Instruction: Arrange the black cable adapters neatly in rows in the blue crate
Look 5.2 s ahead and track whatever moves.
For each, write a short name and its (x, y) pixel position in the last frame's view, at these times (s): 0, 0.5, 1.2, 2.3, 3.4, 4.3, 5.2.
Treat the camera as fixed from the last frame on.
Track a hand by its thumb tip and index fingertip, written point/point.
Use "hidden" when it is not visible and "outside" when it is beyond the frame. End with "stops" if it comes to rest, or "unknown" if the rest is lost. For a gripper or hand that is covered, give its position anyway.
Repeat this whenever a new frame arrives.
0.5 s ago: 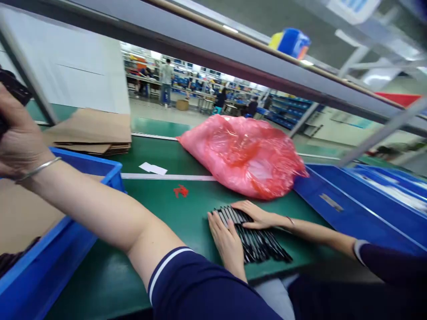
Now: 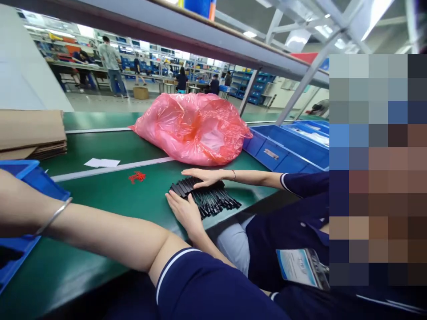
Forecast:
bunch of black cable adapters: hidden outside (22, 229) (117, 209) (117, 200) (142, 200) (156, 207)
left hand: (84, 164)/(115, 160) outside outside/(13, 198) (107, 203)/(120, 198) (110, 208)/(122, 197) (133, 210)/(131, 195) (154, 204)/(162, 191)
right hand: (192, 197)/(173, 191) outside (80, 218)/(51, 249) (108, 228)/(113, 191) (106, 224)/(132, 180) (138, 211)/(146, 187) (167, 195)/(164, 193)

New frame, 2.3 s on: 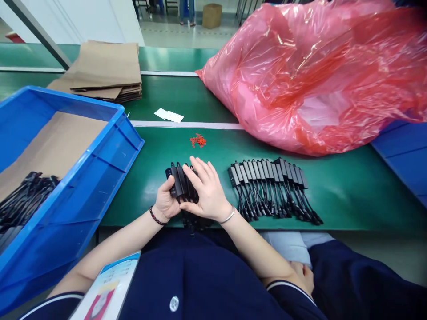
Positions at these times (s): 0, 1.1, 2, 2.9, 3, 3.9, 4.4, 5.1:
bunch of black cable adapters: (185, 187) (187, 180) (205, 178) (218, 191) (220, 192) (215, 191) stops
left hand: (175, 175)/(186, 172) (181, 187)/(191, 177) (196, 186)/(194, 169) (217, 188)/(228, 175) stops
right hand: (177, 207)/(183, 167) (175, 202)/(207, 162) (200, 188)/(211, 164) (234, 184)/(229, 177) (238, 193)/(232, 188) (226, 190)/(227, 188) (230, 189)/(226, 186) (232, 204)/(227, 190)

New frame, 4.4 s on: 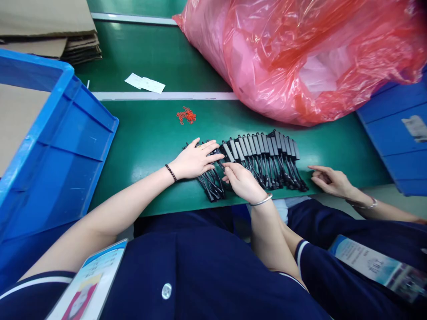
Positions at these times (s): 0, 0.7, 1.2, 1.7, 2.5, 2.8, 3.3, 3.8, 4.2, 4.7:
right hand: (227, 169)/(222, 165) (229, 184)/(223, 170) (222, 180)/(225, 177) (218, 183)/(222, 174) (216, 182)/(218, 175) (212, 186)/(216, 175) (214, 182)/(216, 173) (213, 182)/(214, 171) (208, 181)/(215, 171) (207, 183)/(213, 170)

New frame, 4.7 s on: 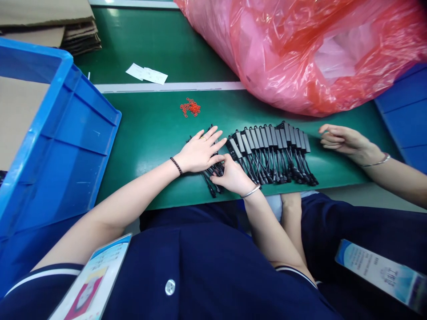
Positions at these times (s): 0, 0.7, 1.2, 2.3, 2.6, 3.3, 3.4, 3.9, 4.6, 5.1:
bunch of black cable adapters: (213, 167) (211, 168) (212, 167) (214, 168) (214, 168) (216, 167) (216, 167) (216, 167) (224, 170) (235, 160)
right hand: (213, 177)/(219, 164) (220, 175)/(221, 164) (207, 186)/(220, 157) (225, 186)/(219, 176) (224, 185)/(220, 178) (236, 182)/(230, 180) (234, 186)/(232, 180) (230, 181)/(231, 166) (237, 182)/(238, 175) (283, 162)/(290, 156)

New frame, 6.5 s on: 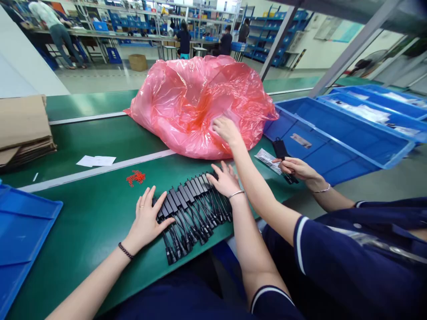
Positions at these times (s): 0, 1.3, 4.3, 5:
bunch of black cable adapters: (175, 218) (195, 198) (185, 199) (185, 199)
bunch of black cable adapters: hidden hidden outside (129, 250)
left hand: (172, 219)/(168, 195) (192, 192)/(188, 177) outside (116, 279)/(107, 237)
right hand: (209, 177)/(214, 168) (220, 169)/(221, 159) (134, 277)/(119, 273) (132, 274)/(138, 224)

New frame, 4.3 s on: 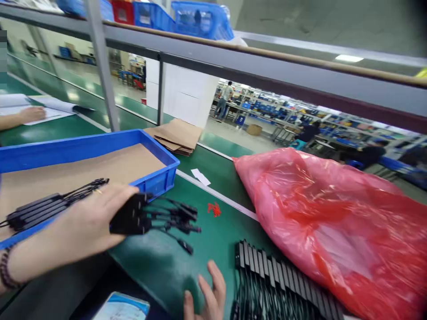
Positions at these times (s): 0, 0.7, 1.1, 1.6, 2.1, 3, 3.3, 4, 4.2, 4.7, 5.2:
bunch of black cable adapters: (143, 216) (190, 258) (184, 256) (180, 253) (180, 250) (178, 220) (171, 208) (176, 218) stops
left hand: (125, 224)/(145, 189) (171, 268)/(190, 232) (169, 267)/(187, 229) (165, 264)/(181, 224) (164, 266)/(176, 221) (168, 232)/(186, 207) (156, 199)/(184, 190) (164, 205)/(190, 198) (165, 207)/(191, 200) (164, 204)/(190, 199) (168, 210)/(191, 202)
right hand: (193, 290)/(198, 275) (178, 278)/(205, 246) (170, 271)/(194, 241) (169, 271)/(186, 233) (168, 268)/(186, 232) (174, 248)/(200, 213) (200, 239)/(188, 225) (190, 244)/(174, 247) (195, 237)/(175, 249) (184, 251)/(175, 250) (175, 261)/(173, 252)

